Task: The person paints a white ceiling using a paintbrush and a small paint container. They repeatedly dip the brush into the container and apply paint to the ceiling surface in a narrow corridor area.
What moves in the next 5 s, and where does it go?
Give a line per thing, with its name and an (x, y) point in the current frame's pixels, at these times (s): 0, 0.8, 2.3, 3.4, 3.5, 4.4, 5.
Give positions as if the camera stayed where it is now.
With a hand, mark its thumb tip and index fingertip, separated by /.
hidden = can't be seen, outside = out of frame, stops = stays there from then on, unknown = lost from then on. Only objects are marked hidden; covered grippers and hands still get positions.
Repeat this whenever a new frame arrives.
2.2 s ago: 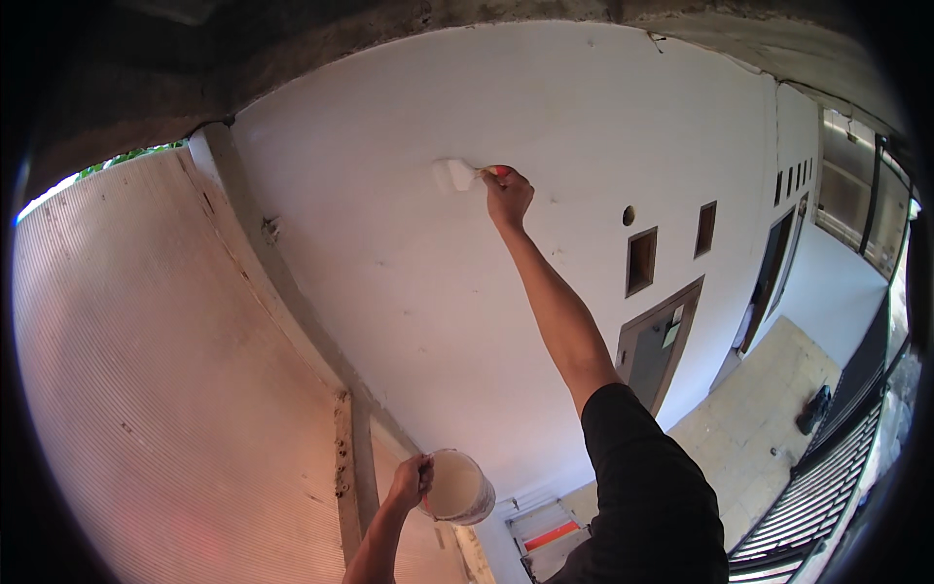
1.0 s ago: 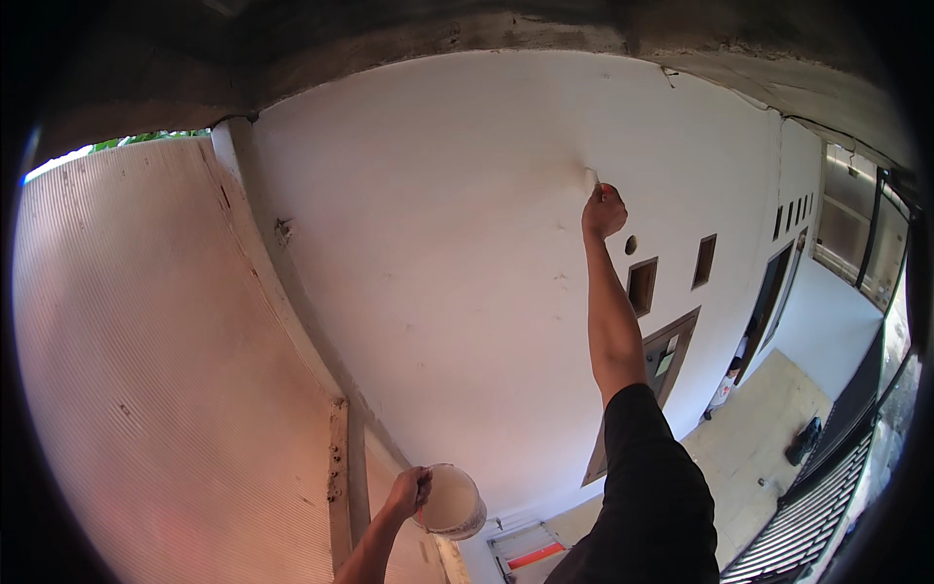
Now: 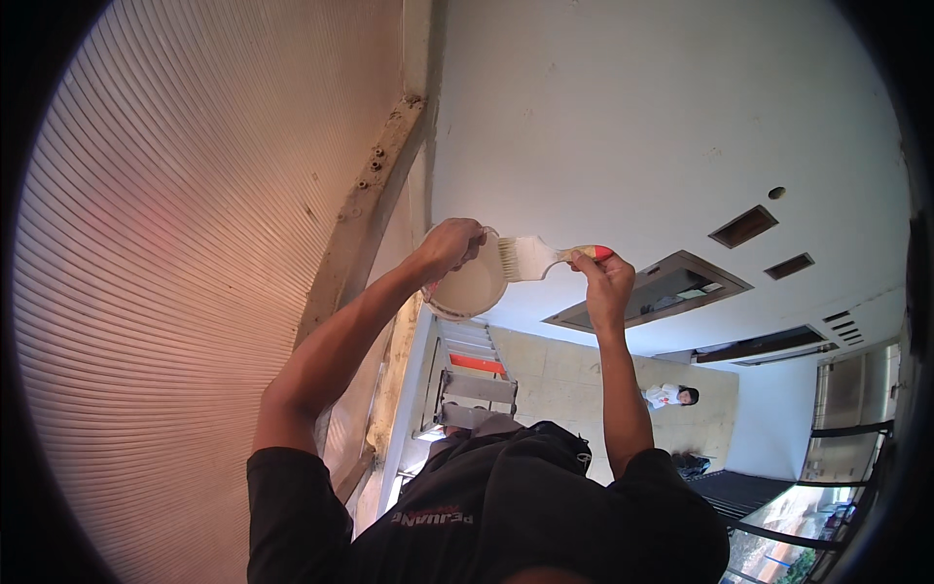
paintbrush with red-tipped handle: (552, 257) (476, 274) (489, 267) (477, 281) (470, 286) (471, 275) (483, 270)
right hand: (579, 252)/(578, 252) (472, 277)/(477, 274) (489, 275)/(490, 268) (483, 286)/(487, 278) (475, 289)/(476, 283) (479, 277)/(480, 272) (491, 278)/(496, 270)

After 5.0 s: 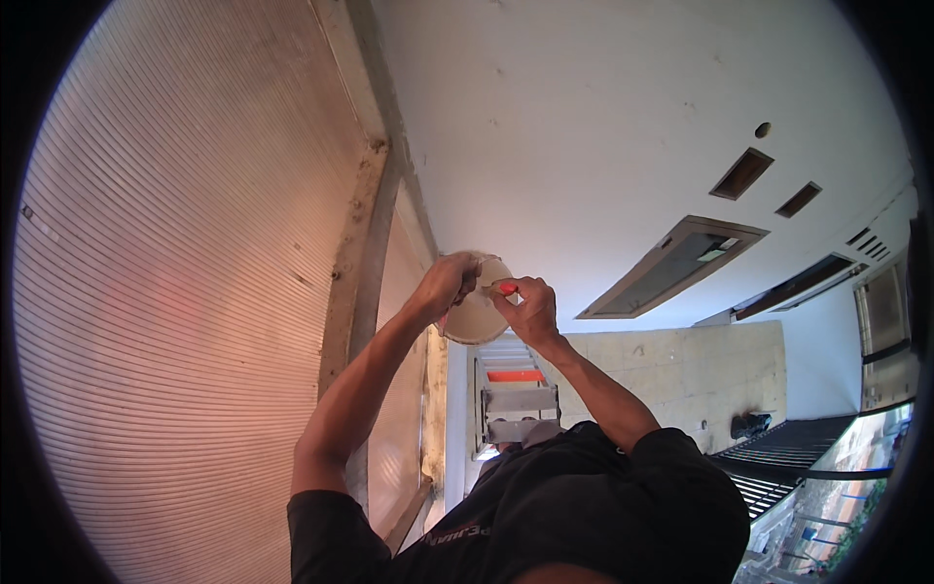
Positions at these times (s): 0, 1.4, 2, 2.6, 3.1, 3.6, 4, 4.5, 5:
paintbrush with red-tipped handle: (486, 291) (588, 5) (730, 57) outside (740, 66) outside (685, 41) (640, 163) (509, 284)
right hand: (495, 297)/(499, 287) (611, 19)/(608, 17) (735, 67)/(738, 70) (575, 5)/(580, 2) (739, 71)/(741, 72) (509, 9)/(514, 5) (699, 49)/(702, 50) (668, 169)/(665, 165) (519, 281)/(520, 280)

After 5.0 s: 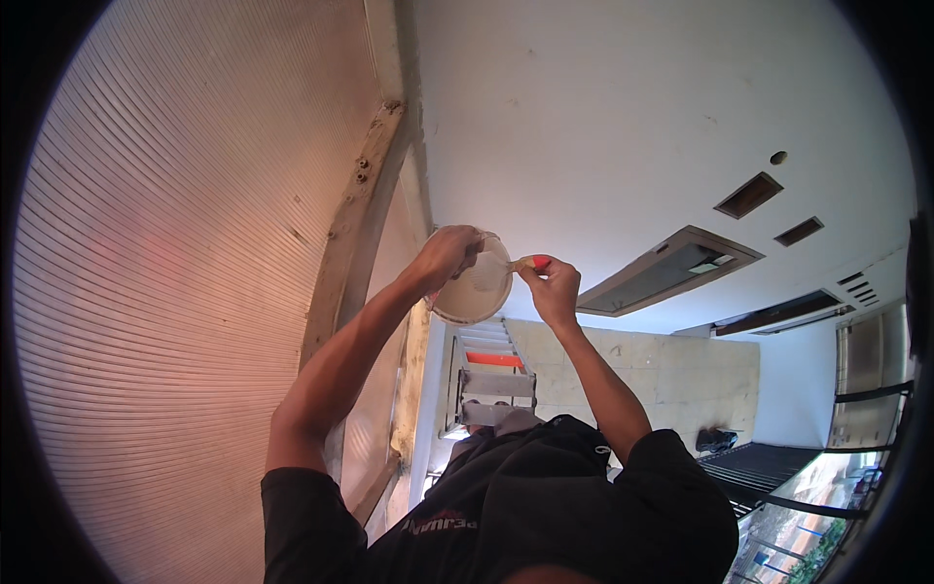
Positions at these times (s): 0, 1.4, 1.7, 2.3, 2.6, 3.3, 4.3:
paintbrush with red-tipped handle: (509, 267) (484, 252) (476, 280) (490, 266) (473, 290) (475, 289) (500, 260)
right hand: (521, 266)/(521, 264) (473, 273)/(470, 266) (478, 288)/(481, 281) (490, 283)/(489, 273) (480, 295)/(483, 288) (479, 290)/(483, 285) (505, 274)/(509, 266)

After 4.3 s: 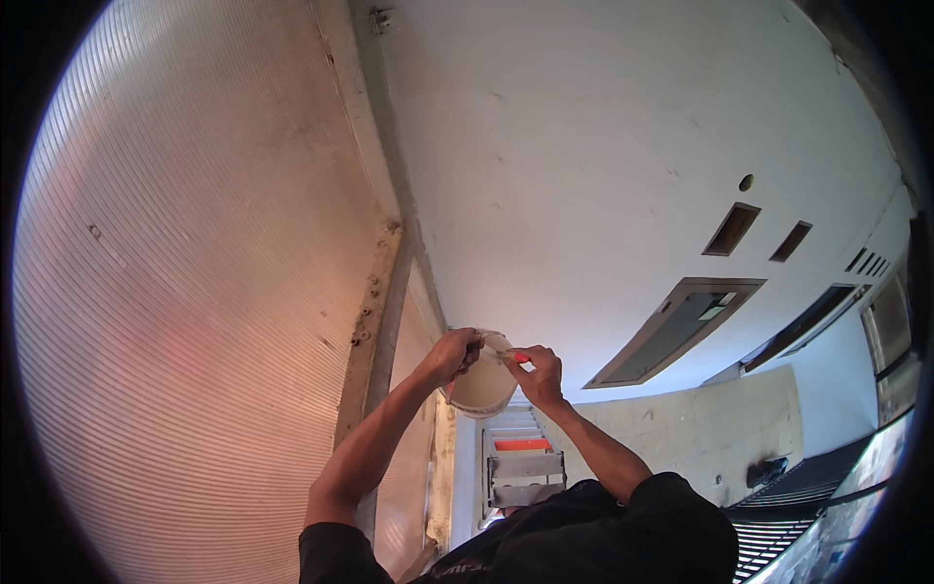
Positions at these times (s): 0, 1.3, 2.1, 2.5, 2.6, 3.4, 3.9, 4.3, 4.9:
paintbrush with red-tipped handle: (504, 350) (474, 107) (510, 115) (459, 125) (437, 127) (497, 128) (473, 125) (578, 142) (437, 112)
right hand: (509, 361)/(512, 354) (485, 113)/(488, 109) (517, 128)/(524, 123) (471, 131)/(474, 126) (449, 132)/(452, 128) (491, 144)/(497, 139) (480, 132)/(485, 128) (589, 155)/(590, 152) (448, 117)/(451, 114)

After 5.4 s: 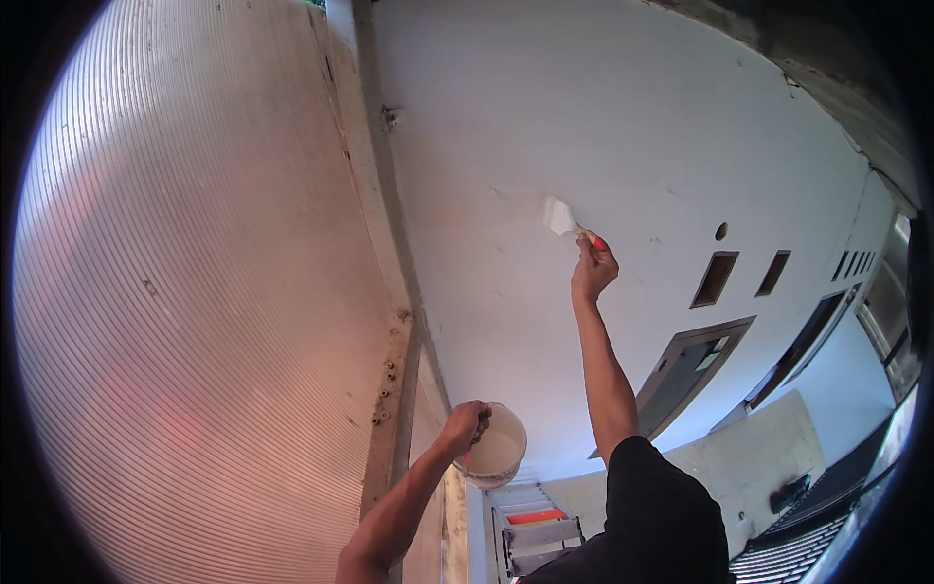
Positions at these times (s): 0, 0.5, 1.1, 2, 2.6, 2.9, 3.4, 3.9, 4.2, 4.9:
paintbrush with red-tipped handle: (574, 226) (541, 393) (532, 416) (494, 455) (501, 428) (495, 449) (503, 436) (492, 451) (495, 456) (546, 416)
right hand: (584, 236)/(584, 233) (558, 380)/(557, 379) (548, 409)/(548, 407) (500, 451)/(501, 449) (503, 440)/(499, 436) (500, 451)/(503, 445) (501, 446)/(500, 438) (496, 452)/(494, 448) (496, 455)/(495, 453) (564, 420)/(562, 411)

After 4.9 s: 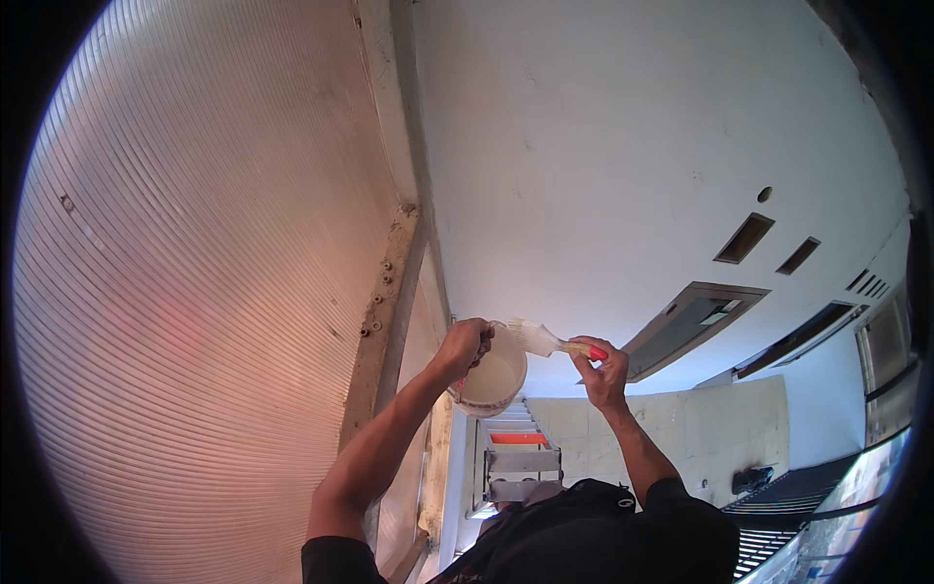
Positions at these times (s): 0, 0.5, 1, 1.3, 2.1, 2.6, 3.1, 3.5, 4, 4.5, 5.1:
paintbrush with red-tipped handle: (556, 345) (489, 147) (492, 135) (532, 143) (604, 153) (484, 138) (667, 189) (569, 324) (496, 362) (502, 343) (499, 365)
right hand: (575, 353)/(574, 343) (508, 162)/(506, 152) (502, 142)/(503, 134) (542, 153)/(544, 145) (595, 163)/(604, 156) (493, 148)/(497, 135) (677, 201)/(678, 195) (588, 313)/(585, 315) (497, 364)/(500, 363) (496, 363)/(492, 353) (500, 369)/(500, 369)

